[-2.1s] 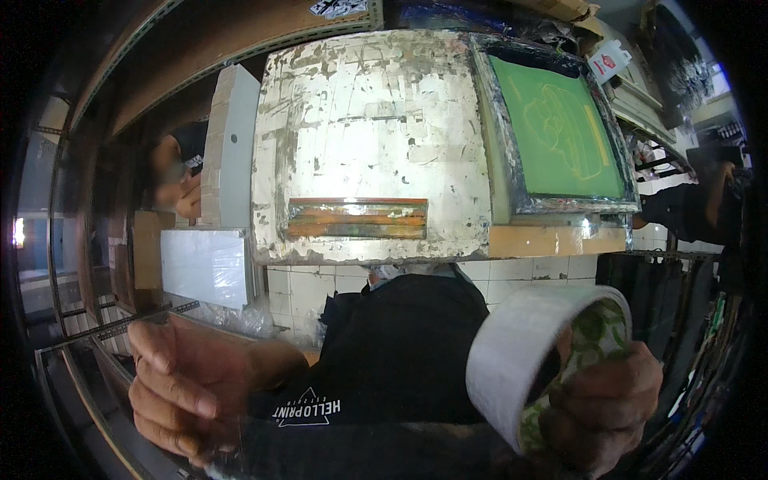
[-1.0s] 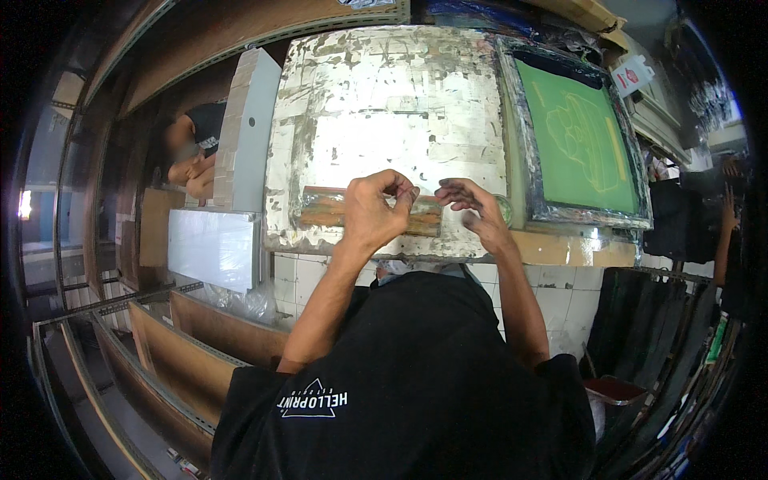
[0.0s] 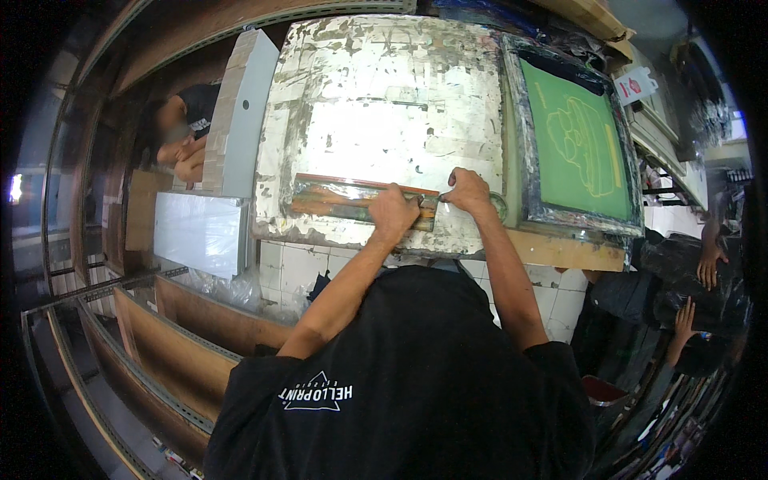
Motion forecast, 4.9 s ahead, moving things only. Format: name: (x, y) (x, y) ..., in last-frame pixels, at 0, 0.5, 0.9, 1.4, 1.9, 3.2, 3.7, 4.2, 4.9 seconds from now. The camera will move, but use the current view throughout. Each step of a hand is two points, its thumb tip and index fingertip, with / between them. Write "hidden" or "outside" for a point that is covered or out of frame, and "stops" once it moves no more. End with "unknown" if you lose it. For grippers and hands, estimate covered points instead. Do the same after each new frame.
roll of clear tape: (456, 221) (460, 217) (459, 213) hidden hidden (485, 208) stops
wooden squeegee with orange blade: (364, 202) (363, 202) (355, 200) (364, 206) (314, 182) (493, 139) (517, 138) (411, 197) (411, 214)
left hand: (413, 201)/(401, 197) (427, 198)/(414, 189) (420, 188)/(405, 187) (437, 228)/(409, 200) (396, 159)/(340, 145) (451, 24)/(440, 19) (432, 32)/(452, 35) (329, 128)/(336, 118) (360, 154)/(371, 168)
right hand: (444, 199)/(455, 187) (447, 197)/(453, 191) (448, 189)/(449, 186) (424, 201)/(403, 172) (445, 168)/(485, 97) (496, 177)/(508, 150) (540, 180)/(550, 158) (437, 211)/(439, 193) (427, 213)/(429, 204)

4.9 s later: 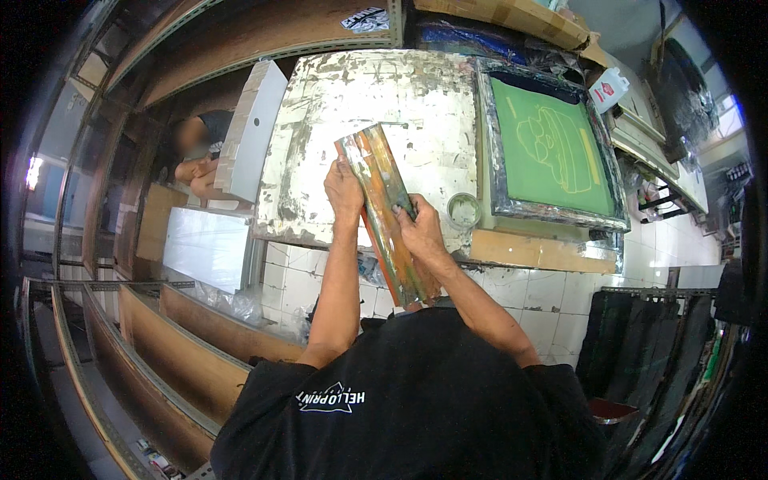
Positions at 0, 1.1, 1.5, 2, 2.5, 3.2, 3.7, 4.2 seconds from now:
roll of clear tape: (463, 210) (463, 210) (463, 210) (463, 210) (459, 213) (558, 229) stops
wooden squeegee with orange blade: (386, 210) (380, 178) (386, 164) (383, 175) stops
green screen printing frame: (551, 146) (551, 146) (551, 146) (559, 150) (570, 136) (550, 156) stops
small dark ink-stained cylinder: hidden hidden (591, 255) (623, 246) (631, 249) (635, 248) (632, 306) (570, 284)
left hand: (342, 157)/(352, 171) (361, 212)/(362, 217) (402, 194)/(390, 184) (497, 184)/(486, 187) (516, 173)/(488, 158) (487, 208)/(468, 195) (465, 208)/(448, 204) (437, 236)/(421, 218)
right hand: (399, 208)/(403, 201) (440, 234)/(444, 226) (570, 244)/(586, 249) (602, 241)/(616, 246) (467, 241)/(458, 221) (592, 246)/(616, 247) (608, 301)/(621, 307) (535, 279)/(550, 275)

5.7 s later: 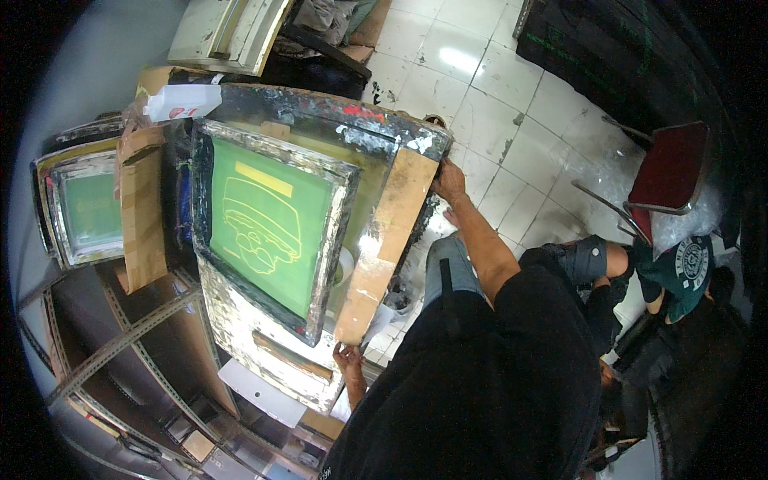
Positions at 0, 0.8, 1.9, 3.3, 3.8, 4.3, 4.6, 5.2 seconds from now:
small flat dark tool: hidden hidden hidden (352, 387) (343, 405) (301, 380) (303, 378) (306, 387)
left hand: (357, 347)/(339, 343) (389, 362)/(373, 363) (455, 368)/(460, 365) (487, 328)/(488, 325) (471, 351)/(473, 346) (438, 393)/(440, 388) (430, 402)/(432, 396) (380, 417)/(383, 412)
right hand: (428, 177)/(436, 160) (449, 165)/(451, 150) (426, 246)/(425, 234) (352, 389)/(352, 385) (343, 406)/(343, 402) (294, 383)/(292, 376) (302, 381)/(296, 375) (309, 388)/(300, 384)

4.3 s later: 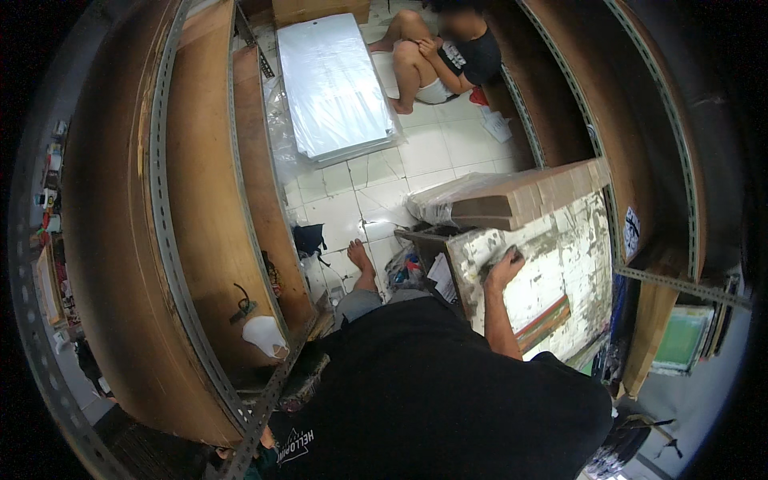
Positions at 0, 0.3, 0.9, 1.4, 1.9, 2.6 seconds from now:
small flat dark tool: (503, 258) (499, 259) (496, 261) (496, 267) (502, 275) (503, 275)
left hand: (306, 302)/(308, 300) (299, 285)/(301, 284) (311, 179)/(312, 183) (342, 91)/(338, 97) (410, 115)/(408, 115) (362, 116)/(358, 117)
right hand: (512, 248)/(515, 251) (500, 254)/(509, 254) (490, 258)/(504, 258) (490, 256)/(506, 267) (500, 268)/(512, 280) (503, 268)/(514, 279)

